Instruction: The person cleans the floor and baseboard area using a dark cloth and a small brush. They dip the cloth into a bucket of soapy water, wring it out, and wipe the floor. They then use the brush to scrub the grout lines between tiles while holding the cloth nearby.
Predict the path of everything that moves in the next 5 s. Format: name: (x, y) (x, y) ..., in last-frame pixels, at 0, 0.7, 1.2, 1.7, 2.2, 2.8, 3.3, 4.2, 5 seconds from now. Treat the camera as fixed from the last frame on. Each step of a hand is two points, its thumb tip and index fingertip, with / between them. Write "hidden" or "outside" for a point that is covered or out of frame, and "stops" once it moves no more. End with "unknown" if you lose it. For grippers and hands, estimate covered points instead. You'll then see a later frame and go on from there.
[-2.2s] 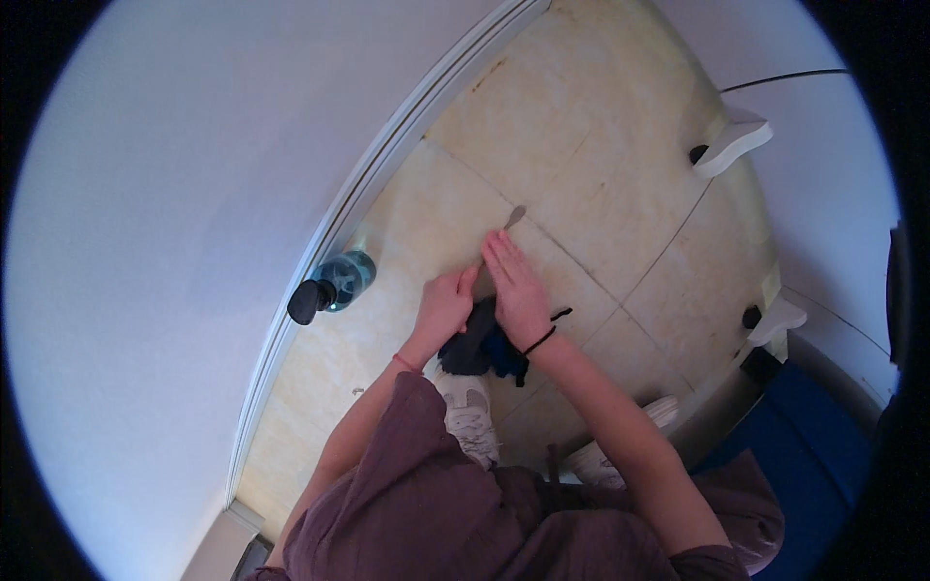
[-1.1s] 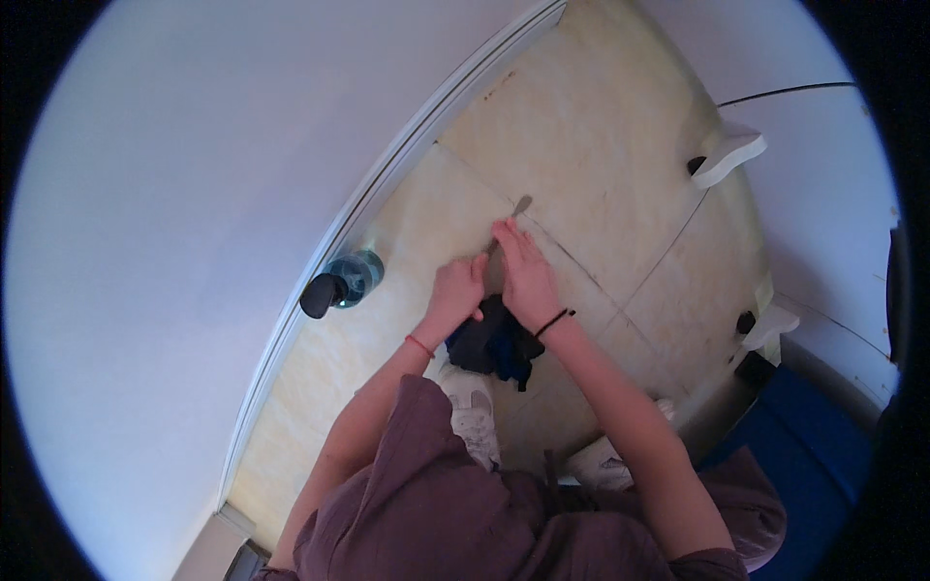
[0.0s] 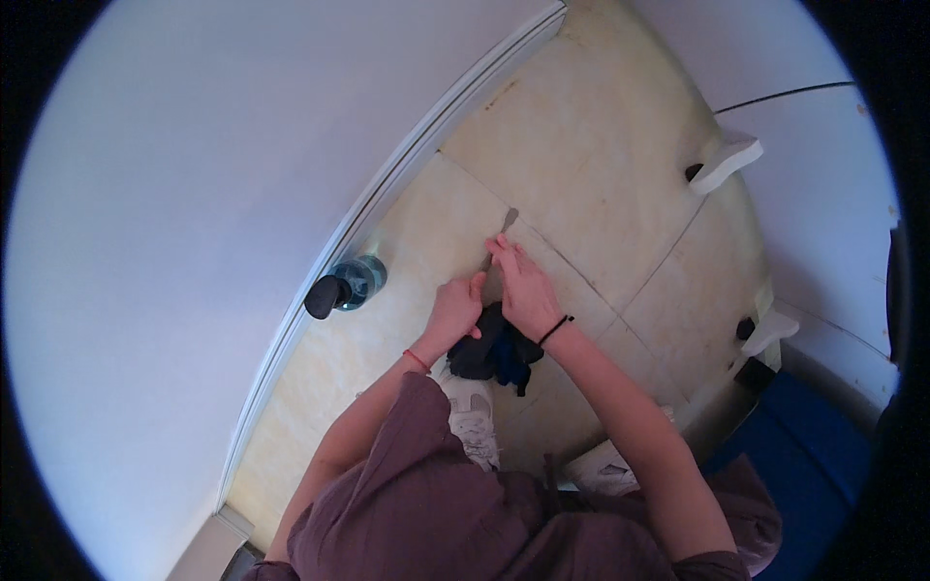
small gray toothbrush: (503, 231) (548, 239) (541, 232) (540, 233) (540, 231) (547, 238) (546, 240) (541, 236) (532, 228)
dark gray and blue cloth: (496, 346) (485, 330) (487, 330) (486, 328) (484, 332) (464, 170) (478, 182) (463, 281) (462, 281)
left hand: (479, 272)/(479, 298) (535, 344)/(538, 327) (522, 346)/(525, 323) (524, 347)/(526, 325) (510, 339)/(510, 307) (479, 196)/(464, 156) (499, 216)/(514, 185) (481, 315)/(494, 285) (479, 316)/(494, 287)
right hand: (506, 275)/(495, 238) (566, 275)/(557, 237) (569, 272)/(549, 236) (565, 271)/(546, 235) (569, 272)/(547, 237) (573, 283)/(554, 245) (569, 285)/(552, 246) (564, 275)/(545, 237) (556, 268)/(537, 233)

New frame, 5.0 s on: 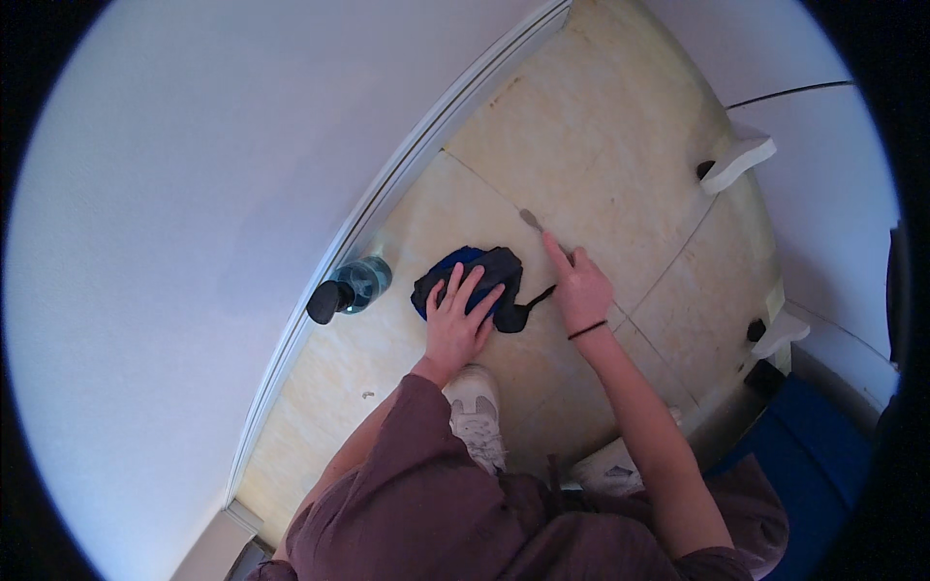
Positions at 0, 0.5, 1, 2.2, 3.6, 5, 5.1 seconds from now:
small gray toothbrush: (541, 229) (532, 220) (544, 233) (526, 216) (507, 189) (526, 215) (529, 218)
right hand: (565, 270)/(546, 234) (562, 263)/(541, 227) (576, 270)/(554, 235) (560, 258)/(538, 221) (546, 227)/(516, 192) (562, 255)/(536, 216) (564, 257)/(538, 219)

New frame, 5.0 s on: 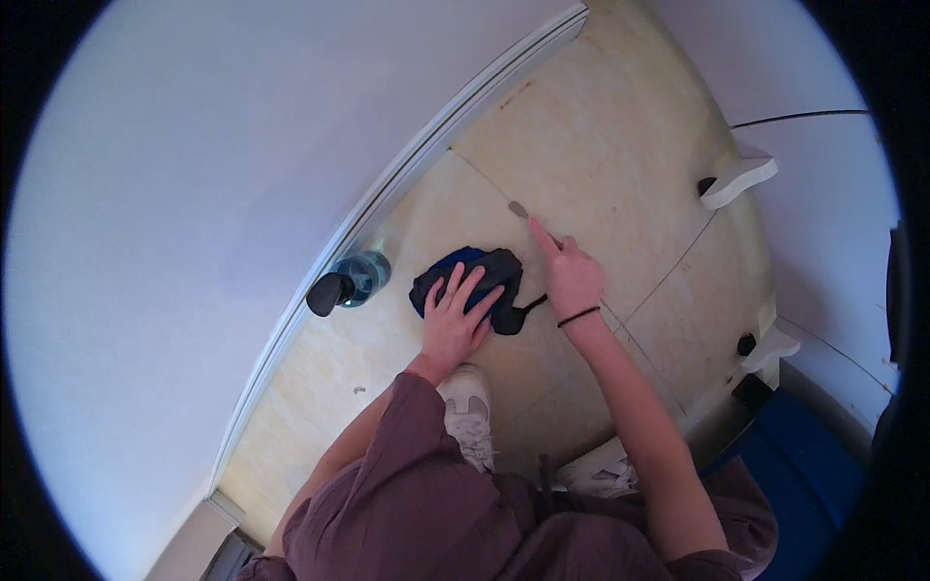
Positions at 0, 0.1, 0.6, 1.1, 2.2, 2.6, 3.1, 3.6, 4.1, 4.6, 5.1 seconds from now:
small gray toothbrush: (527, 218) (531, 221) (545, 235) (543, 234) (538, 232) (532, 223) (550, 244) (552, 250) (536, 233) (531, 224) (545, 235)
right hand: (561, 259)/(537, 220) (563, 261)/(540, 223) (569, 270)/(548, 233) (569, 272)/(546, 231) (567, 276)/(545, 232) (564, 272)/(542, 232) (573, 279)/(550, 241) (579, 292)/(556, 253) (564, 267)/(550, 236) stops

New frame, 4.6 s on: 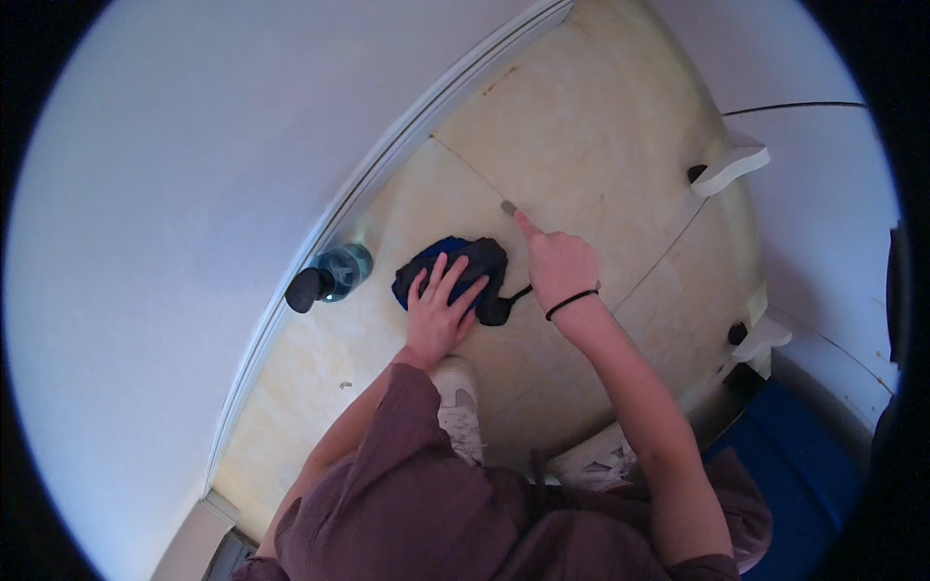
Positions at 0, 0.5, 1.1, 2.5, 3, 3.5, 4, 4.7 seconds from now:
small gray toothbrush: (516, 214) (530, 225) (522, 220) (532, 224) (509, 203) (531, 212) (507, 196) (494, 184)
right hand: (549, 253)/(527, 218) (554, 254)/(533, 221) (547, 244)/(530, 218) (561, 265)/(535, 224) (546, 251)/(519, 208) (565, 251)/(540, 207) (546, 230)/(518, 191) (532, 227)/(503, 186)

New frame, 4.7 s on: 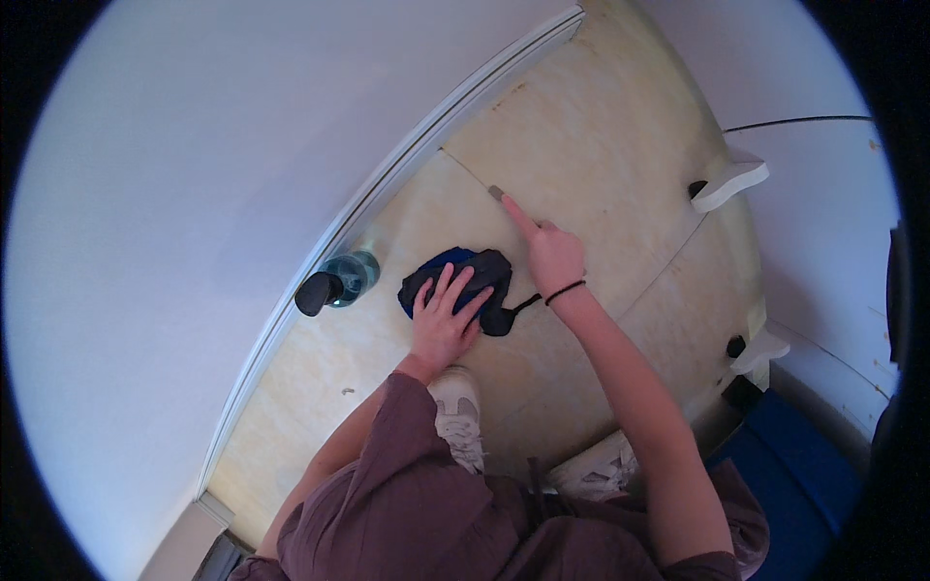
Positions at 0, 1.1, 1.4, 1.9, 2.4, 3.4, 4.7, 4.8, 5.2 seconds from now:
small gray toothbrush: (501, 198) (610, 232) (596, 241) (545, 253) (560, 278) (533, 269) (543, 283) (553, 297) (560, 280)
dark gray and blue cloth: (456, 285) (519, 279) (499, 248) (491, 299) (491, 300) (522, 345) stops
left hand: (474, 321)/(491, 290) (513, 287)/(545, 267) (501, 269)/(528, 247) (489, 331)/(519, 310) (485, 330)/(517, 308) (489, 278)/(484, 285) (507, 287)/(492, 301) (519, 297)/(503, 313) (545, 352)/(542, 347)
right hand: (537, 240)/(510, 199) (617, 262)/(616, 229) (602, 278)/(598, 243) (564, 299)/(556, 264) (569, 314)/(566, 281) (516, 268)/(502, 284) (531, 279)/(516, 295) (540, 289)/(525, 305) (547, 300)/(535, 314)

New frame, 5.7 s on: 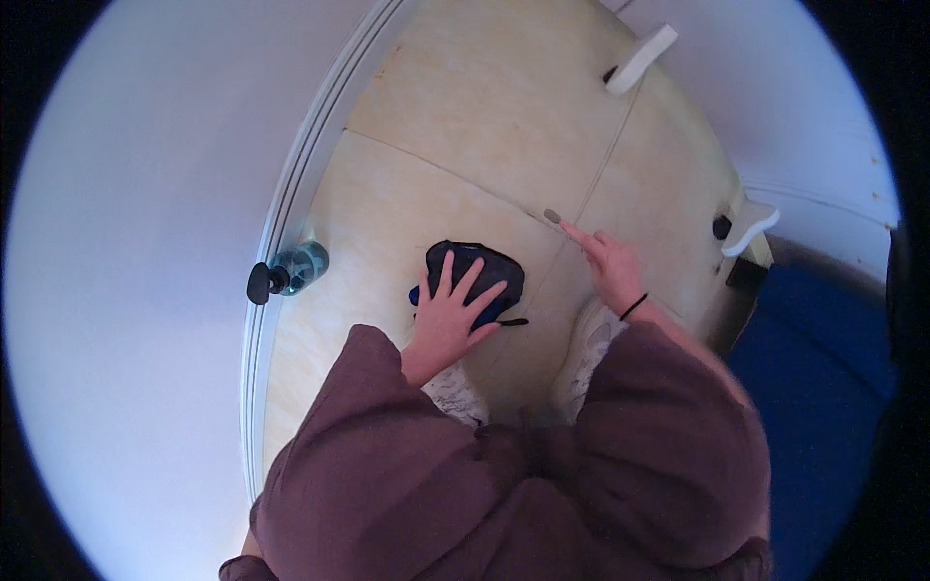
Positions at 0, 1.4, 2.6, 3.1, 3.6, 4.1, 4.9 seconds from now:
small gray toothbrush: (561, 224) (520, 220) (529, 226) (532, 227) (502, 212) (521, 225) (501, 209)
left hand: (496, 326)/(506, 282) (477, 329)/(498, 288) stops
right hand: (593, 255)/(568, 228) (560, 253)/(531, 224) (565, 254)/(532, 226) (559, 248)/(529, 220) (543, 239)/(510, 213) (551, 245)/(519, 218) (544, 238)/(510, 211)

